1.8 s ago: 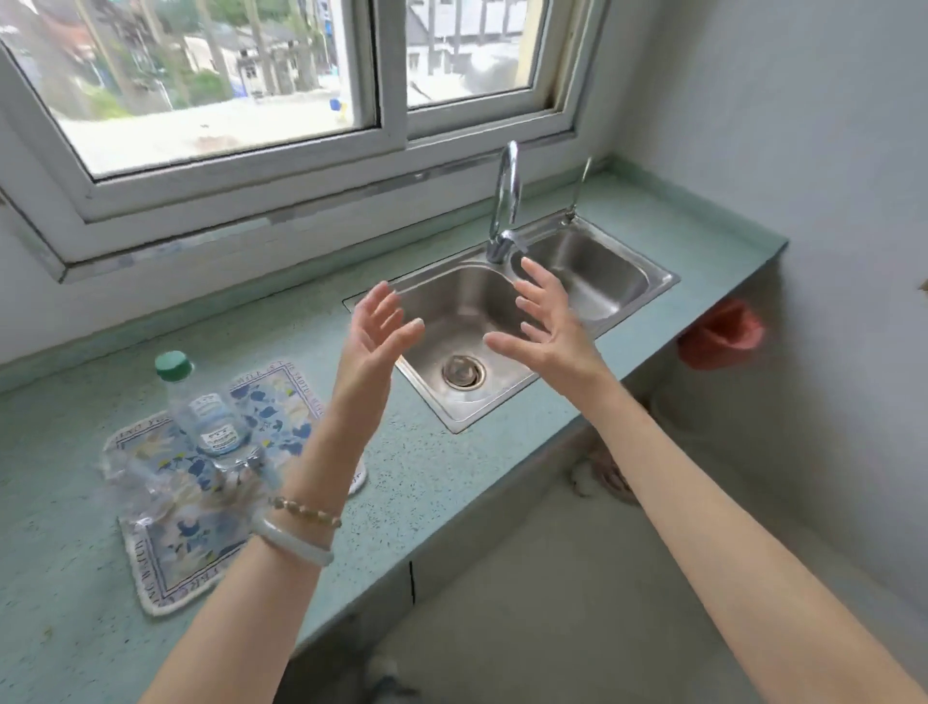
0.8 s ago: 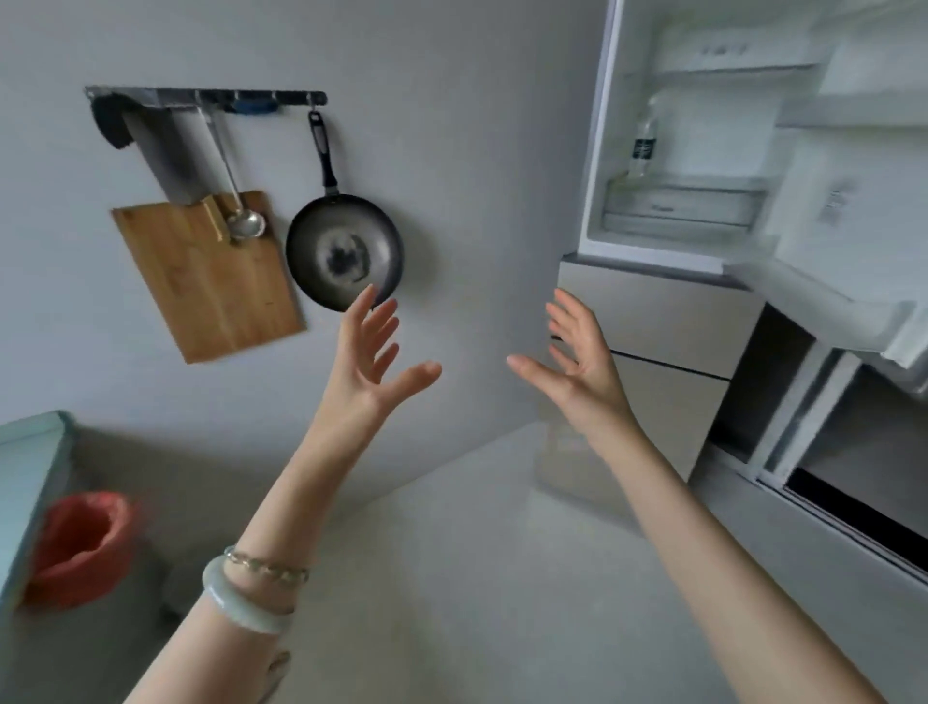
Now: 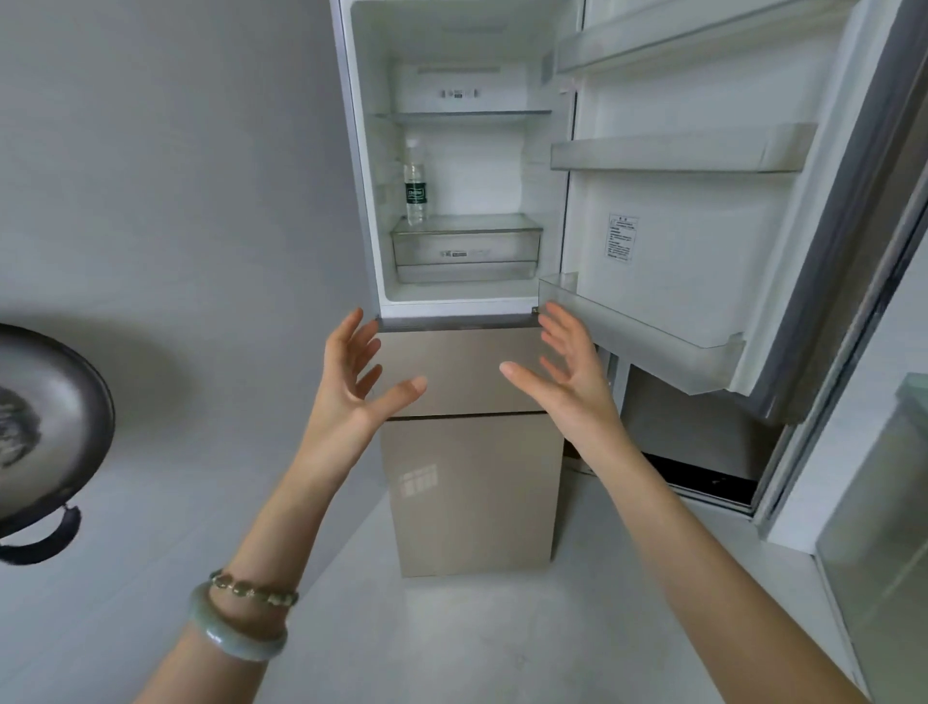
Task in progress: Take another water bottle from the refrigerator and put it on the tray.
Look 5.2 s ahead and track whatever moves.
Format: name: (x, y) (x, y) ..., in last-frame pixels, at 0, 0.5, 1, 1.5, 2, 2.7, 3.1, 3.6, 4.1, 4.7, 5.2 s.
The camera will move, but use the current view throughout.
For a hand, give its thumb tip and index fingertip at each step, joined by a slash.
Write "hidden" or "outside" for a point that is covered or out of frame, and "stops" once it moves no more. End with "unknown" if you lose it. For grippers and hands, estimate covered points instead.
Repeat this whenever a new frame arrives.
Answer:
white-capped water bottle with green label: (415, 184) (415, 184) (415, 184) (415, 184) (415, 184) (418, 179) (425, 173) (431, 178) (413, 199) (357, 258) (253, 313)
left hand: (422, 381)/(368, 307) (440, 274)/(404, 231) (431, 246)/(402, 215) (426, 212)/(403, 185) (432, 204)/(405, 186) (436, 205)/(408, 193) (426, 199)/(405, 202) (414, 210)/(429, 224) (395, 237)/(417, 254) (328, 312)/(357, 328) (225, 393)/(262, 407)
right hand: (502, 366)/(542, 304) (483, 266)/(508, 227) (454, 245)/(473, 215) (439, 208)/(457, 185) (423, 190)/(437, 173) (411, 191)/(419, 185) (416, 182)/(427, 174) (422, 188)/(434, 178) (405, 213)/(415, 201) (356, 278)/(353, 264) (265, 342)/(237, 318)

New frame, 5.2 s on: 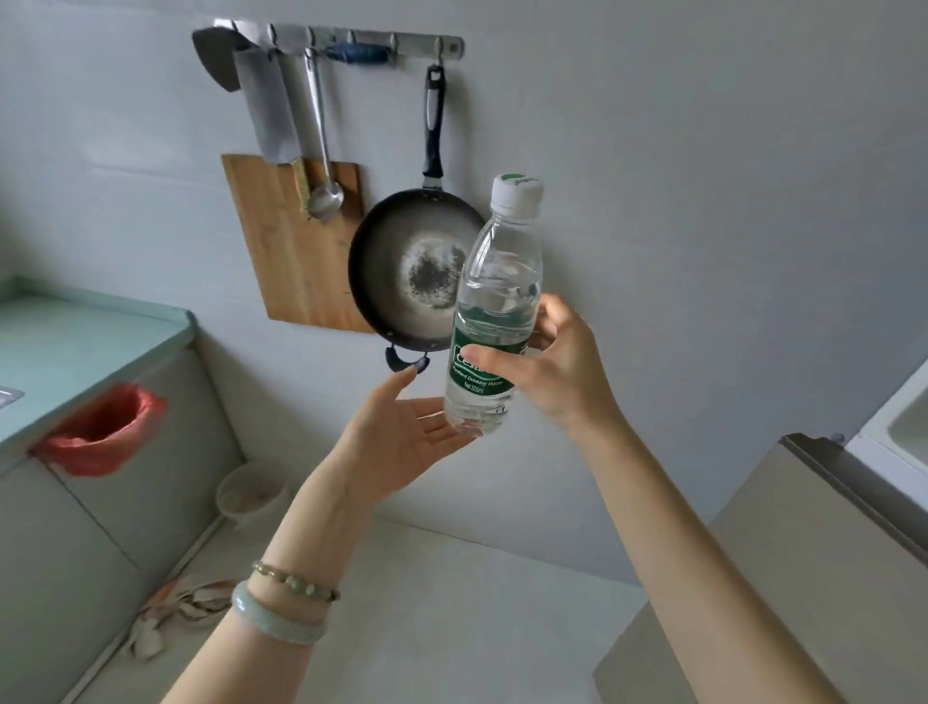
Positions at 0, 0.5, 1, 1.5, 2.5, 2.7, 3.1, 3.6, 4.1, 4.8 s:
white-capped water bottle with green label: (494, 312) outside outside hidden hidden hidden hidden outside outside outside
left hand: (432, 370)/(473, 411) outside unknown
right hand: (464, 354)/(497, 307) outside unknown

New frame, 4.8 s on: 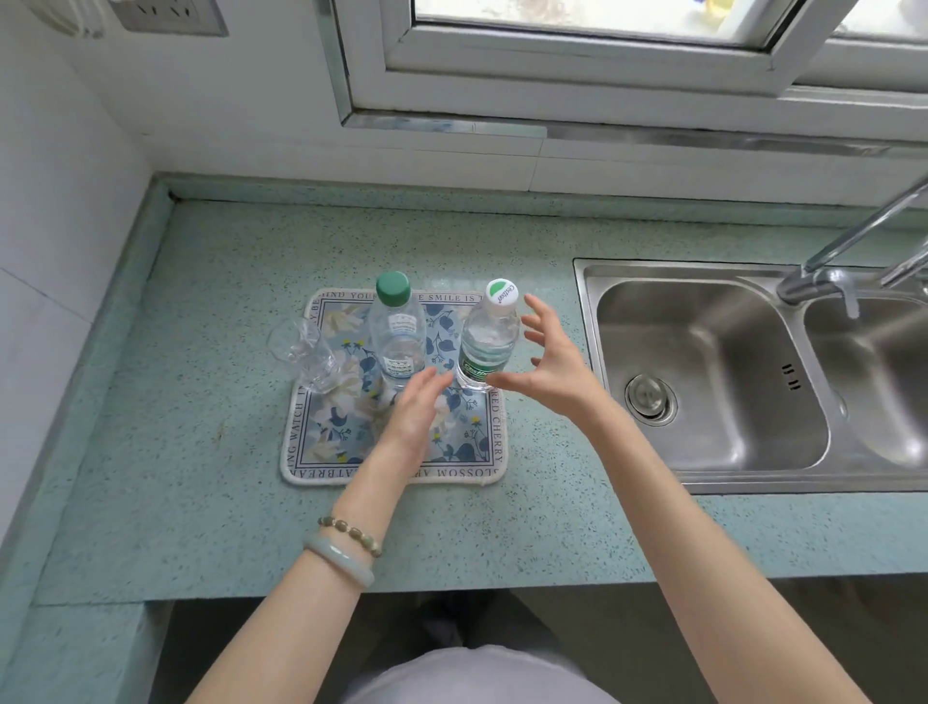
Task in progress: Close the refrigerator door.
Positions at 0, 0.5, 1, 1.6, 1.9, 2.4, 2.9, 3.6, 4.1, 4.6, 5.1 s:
left hand: (453, 374)/(439, 362) (507, 435)/(397, 287) outside unknown
right hand: (484, 381)/(524, 296) (520, 416)/(642, 286) outside unknown

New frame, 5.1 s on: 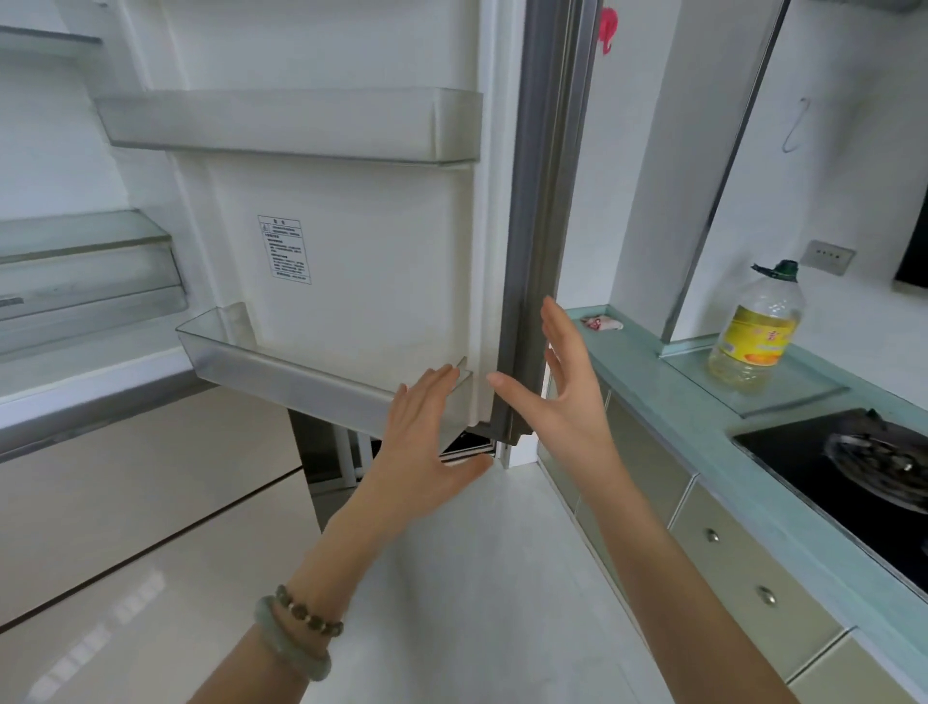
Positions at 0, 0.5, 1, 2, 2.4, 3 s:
upper refrigerator door: (370, 203) (370, 202) (342, 212) (75, 227) outside outside
left hand: (490, 448)/(459, 363) (480, 454)/(454, 396) (420, 480)/(398, 425) (57, 629)/outside outside outside
right hand: (489, 373)/(543, 296) (509, 381)/(550, 305) (506, 363)/(558, 286) (152, 501)/(162, 358) outside outside

